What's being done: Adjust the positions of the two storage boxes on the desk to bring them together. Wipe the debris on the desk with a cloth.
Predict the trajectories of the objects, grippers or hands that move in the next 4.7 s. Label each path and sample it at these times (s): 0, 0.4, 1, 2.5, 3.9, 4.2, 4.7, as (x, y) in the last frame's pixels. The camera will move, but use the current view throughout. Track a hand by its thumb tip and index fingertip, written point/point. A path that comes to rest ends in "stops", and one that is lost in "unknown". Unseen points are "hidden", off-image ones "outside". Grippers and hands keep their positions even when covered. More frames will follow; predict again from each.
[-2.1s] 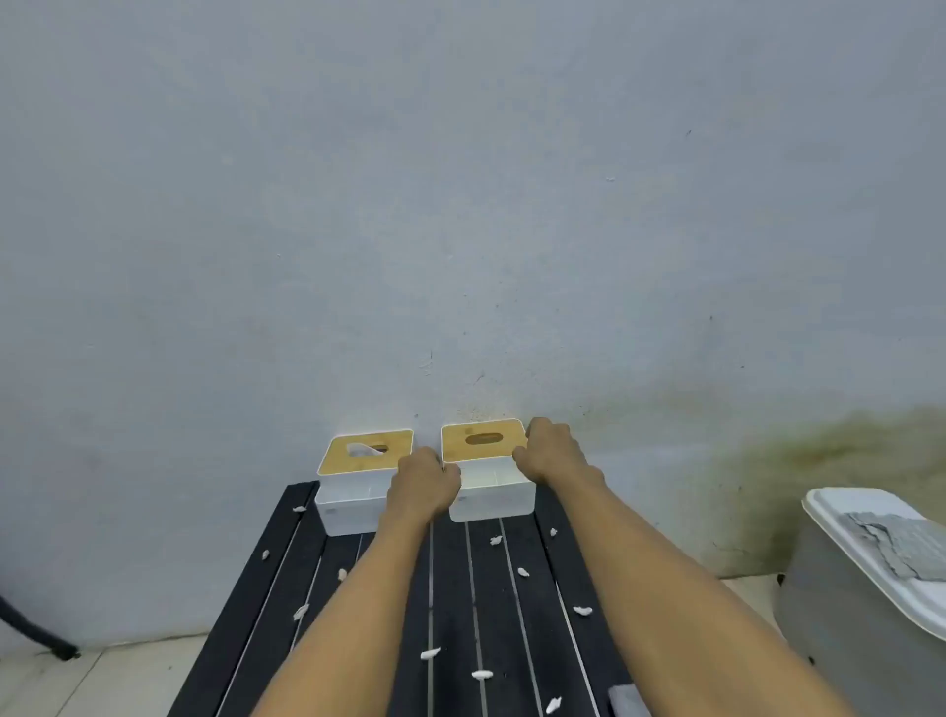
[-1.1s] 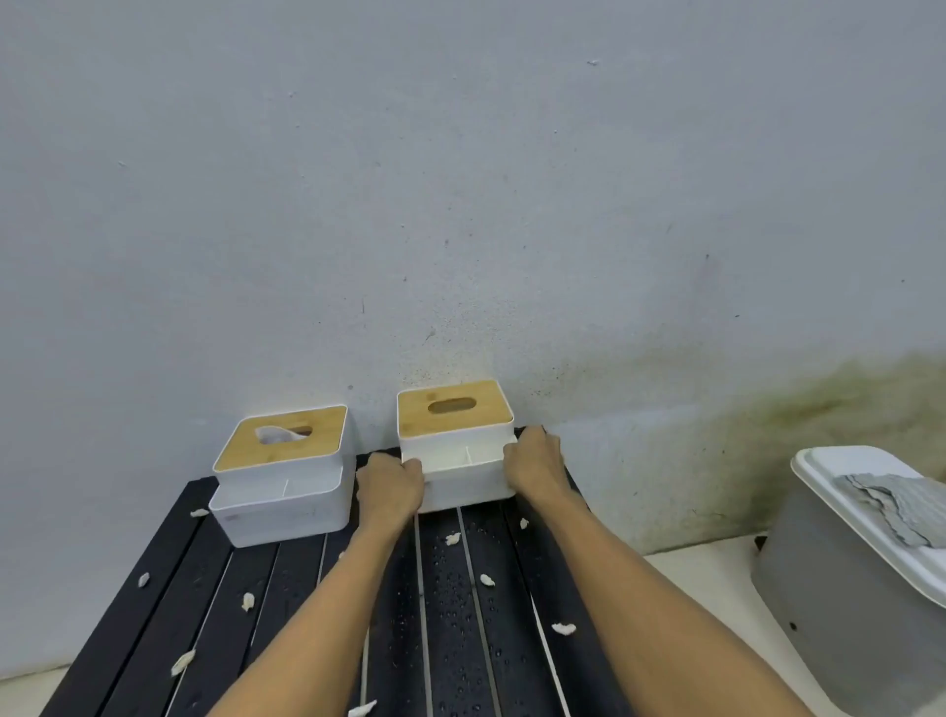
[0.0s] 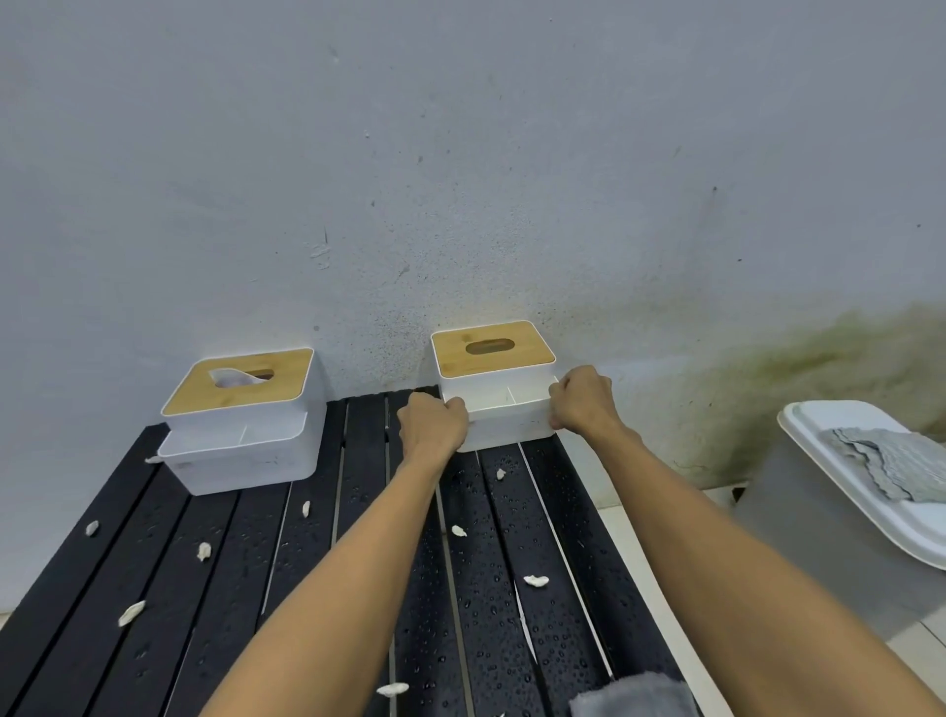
white storage box with wooden lid and tissue: (242, 420) (242, 420) (246, 421) (375, 401) stops
gray cleaning cloth: (633, 698) (633, 698) (633, 698) (633, 698) (633, 698) (633, 698) (627, 609)
left hand: (450, 403)/(450, 423) (318, 372)/(331, 377) (160, 441)/(167, 472) (316, 427)/(315, 456) (314, 621)/(314, 577) outside outside
right hand: (562, 390)/(560, 400) (488, 350)/(506, 337) (279, 422)/(309, 423) (439, 411)/(425, 436) (511, 550)/(521, 531) outside/(631, 697) (607, 678)/(622, 599)

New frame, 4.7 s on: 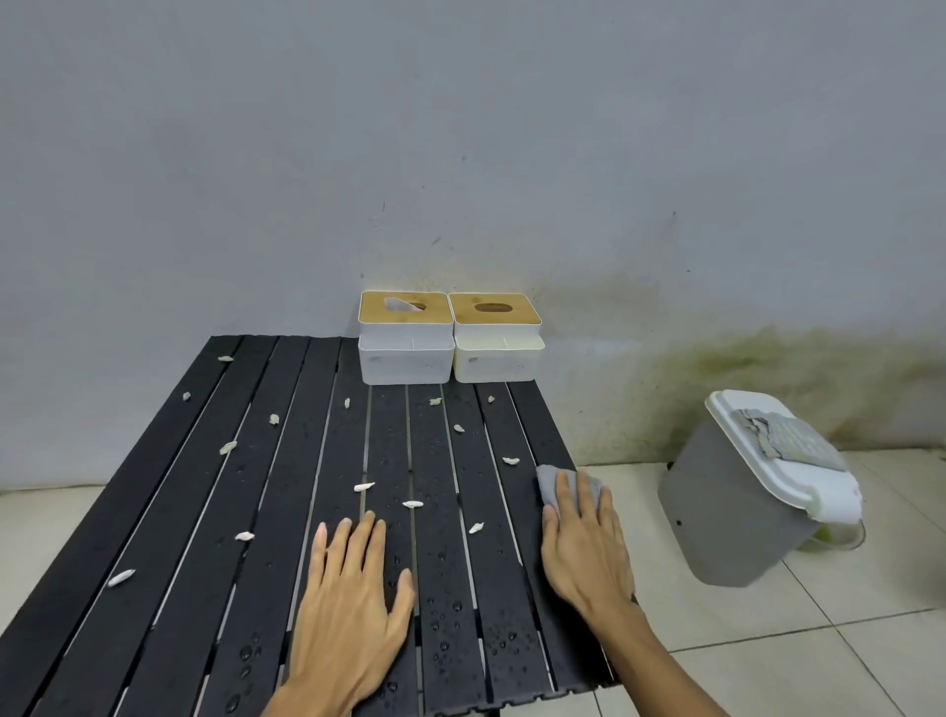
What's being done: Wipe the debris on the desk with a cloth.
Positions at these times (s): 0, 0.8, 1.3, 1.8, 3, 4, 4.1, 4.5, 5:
gray cleaning cloth: (569, 500) (521, 445) (521, 401) (467, 412) (445, 408) (363, 383) (359, 404) (368, 405) (360, 369)
left hand: (405, 579)/(376, 542) (402, 559)/(375, 540) (392, 536)/(364, 519) (393, 537)/(366, 517) (395, 548)/(369, 515) (354, 513)/(335, 493) (356, 511)/(336, 492) (359, 511)/(341, 496) (360, 512)/(343, 496)
right hand: (551, 506)/(566, 470) (552, 429)/(530, 454) (503, 393)/(506, 389) (451, 424)/(468, 387) (466, 392)/(453, 386) (373, 397)/(372, 377) (360, 430)/(369, 400) (362, 419)/(367, 399) (383, 362)/(383, 371)

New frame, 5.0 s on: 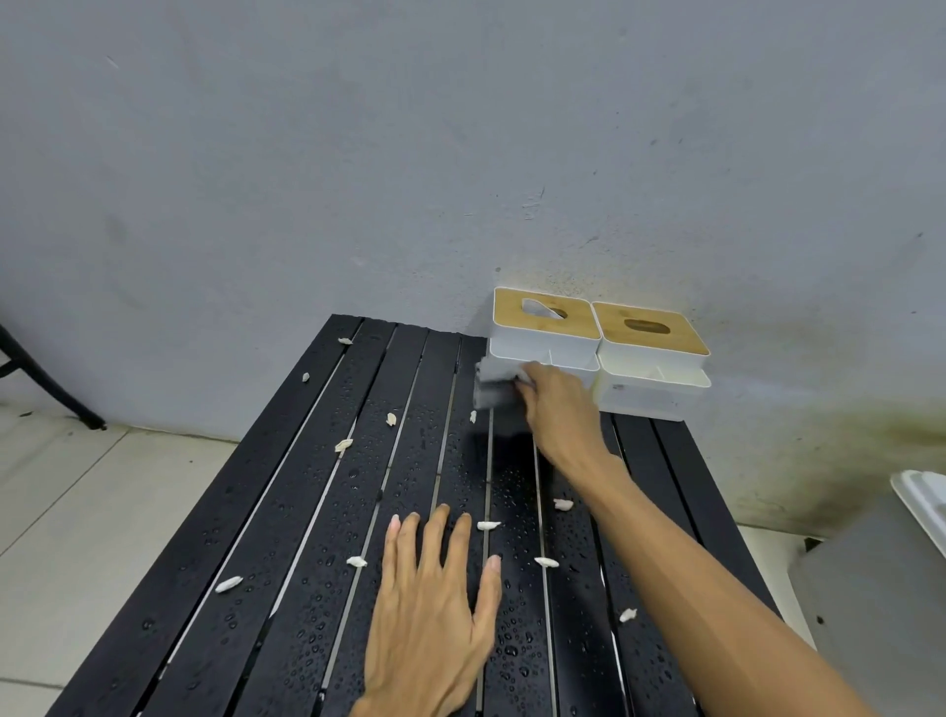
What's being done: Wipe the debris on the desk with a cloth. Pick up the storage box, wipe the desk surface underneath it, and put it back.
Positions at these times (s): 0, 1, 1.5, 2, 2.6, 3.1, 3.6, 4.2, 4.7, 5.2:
gray cleaning cloth: (501, 383) (558, 411) (570, 521) (563, 527) (650, 523) (653, 560) (664, 476) (637, 472) (648, 458) (652, 467)
left hand: (490, 564)/(463, 532) (488, 555)/(454, 499) (491, 559)/(458, 515) (493, 559)/(462, 519) (492, 559)/(460, 522) (493, 559)/(460, 524) (491, 540)/(464, 512) (533, 487)/(510, 449) (607, 400)/(607, 372) (616, 387)/(610, 378)
right hand: (524, 377)/(520, 386) (587, 403)/(573, 400) (580, 562)/(565, 507) (554, 553)/(550, 501) (643, 505)/(650, 473) (652, 549)/(631, 523) (652, 488)/(655, 457) (625, 488)/(631, 454) (643, 474)/(637, 452) (642, 492)/(638, 458)

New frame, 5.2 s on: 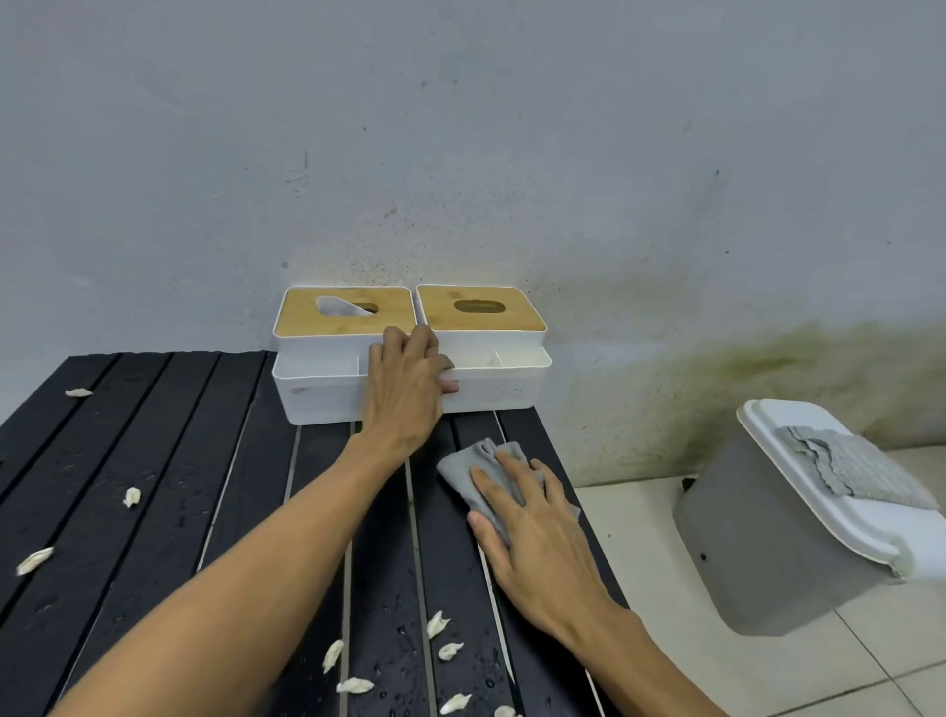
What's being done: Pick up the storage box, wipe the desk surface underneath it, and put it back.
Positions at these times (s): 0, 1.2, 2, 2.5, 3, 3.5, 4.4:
cream storage box with wooden lid: (483, 347) (461, 236) (448, 228) (458, 240) (466, 242) (471, 255) (485, 289)
gray cleaning cloth: (486, 476) (478, 387) (448, 397) (442, 381) (437, 368) (493, 408) (483, 441)
left hand: (445, 384)/(437, 376) (424, 261)/(411, 243) (406, 258)/(395, 246) (414, 268)/(405, 256) (422, 272)/(414, 263) (427, 284)/(419, 273) (446, 321)/(436, 309)
right hand: (475, 512)/(474, 467) (511, 349)/(518, 343) (447, 417)/(434, 409) (421, 360)/(417, 352) (444, 377)/(445, 364) (500, 422)/(488, 406) (487, 473)/(471, 440)

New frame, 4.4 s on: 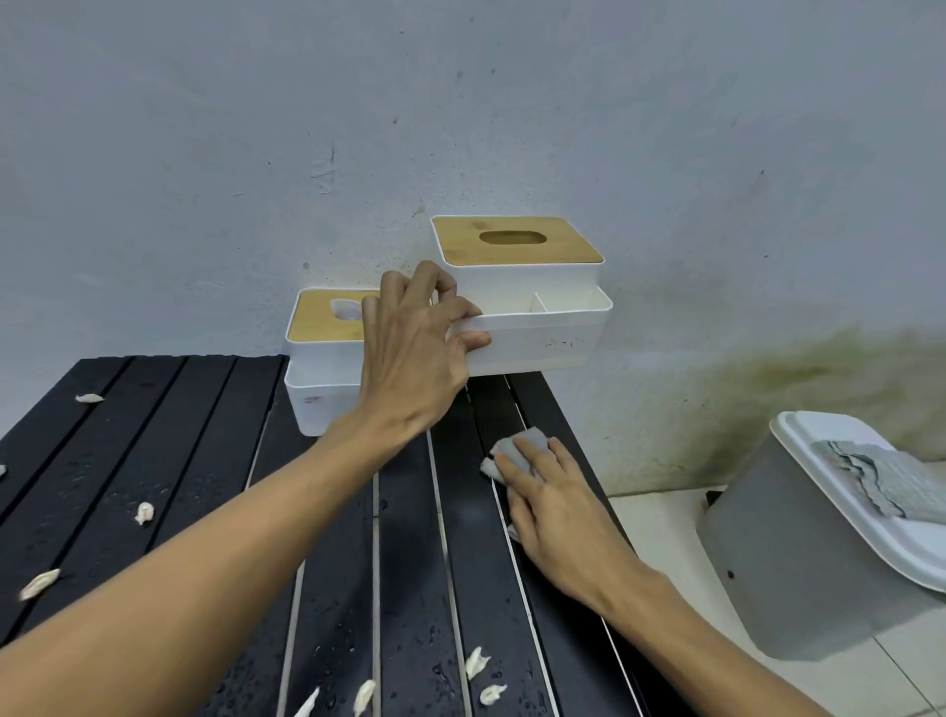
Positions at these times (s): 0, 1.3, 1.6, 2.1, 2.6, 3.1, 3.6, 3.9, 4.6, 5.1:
cream storage box with wooden lid: (520, 293) (504, 355) stops
white storage box with wooden lid and tissue: (343, 361) (343, 361) (343, 361) (343, 361) (327, 359) (255, 315) (210, 290) (228, 286) (246, 267) (249, 272)
gray cleaning cloth: (516, 455) (540, 508) (539, 509) (539, 507) (456, 503) (384, 435) (342, 442) (314, 447) (241, 453) (288, 372)
left hand: (482, 327)/(471, 314) (470, 391)/(462, 379) (473, 391)/(465, 378) (344, 403)/(318, 359) (310, 398)/(306, 401) (243, 350)/(235, 342) (195, 334)/(188, 320) (208, 330)/(201, 317) (208, 311)/(198, 296) (199, 312)/(189, 299)
right hand: (521, 491)/(502, 454) (536, 576)/(524, 511) (535, 571)/(524, 509) (535, 543)/(514, 496) (437, 539)/(455, 461) (387, 448)/(393, 422) (383, 390)/(379, 379) (315, 478)/(308, 433) (262, 477)/(246, 442) (303, 382)/(301, 371)

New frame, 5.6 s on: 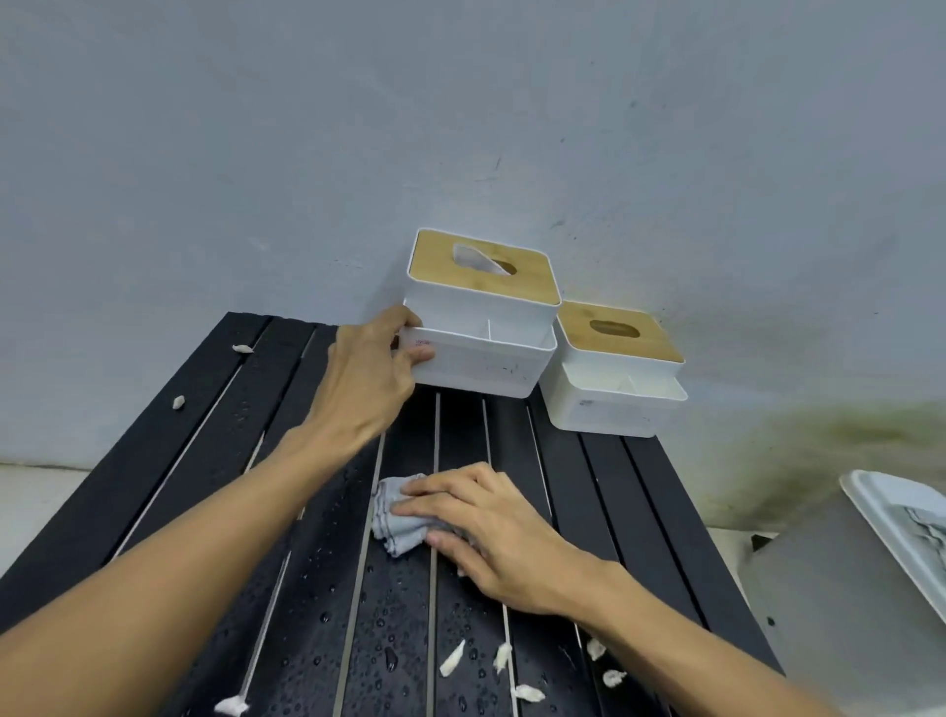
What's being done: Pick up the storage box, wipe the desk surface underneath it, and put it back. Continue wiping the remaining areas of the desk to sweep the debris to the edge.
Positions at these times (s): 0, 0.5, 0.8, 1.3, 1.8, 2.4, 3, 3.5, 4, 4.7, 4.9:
white storage box with wooden lid and tissue: (480, 312) (496, 348) stops
gray cleaning cloth: (405, 513) (407, 514) (403, 515) (370, 424) (324, 450) (272, 415) (279, 330) (270, 302) (195, 373) (195, 365) (173, 443)
small white paper scrap: (301, 458) (301, 458) (301, 458) (301, 458) (289, 484) stops
left hand: (428, 343)/(421, 331) (456, 378)/(444, 364) (451, 385)/(440, 370) (193, 403)/(193, 372) (162, 463)/(154, 414) (158, 460)/(148, 412) (156, 459)/(145, 407) (154, 458)/(143, 406) (151, 455)/(120, 399) (129, 452)/(73, 379) (110, 446)/(61, 374)
right hand: (430, 528)/(402, 502) (431, 526)/(404, 497) (429, 527)/(402, 498) (387, 438)/(379, 413) (347, 476)/(334, 438) (297, 431)/(283, 409) (295, 331)/(290, 322) (277, 290)/(271, 284) (215, 373)/(190, 371) (222, 379)/(195, 360) (196, 449)/(152, 443)

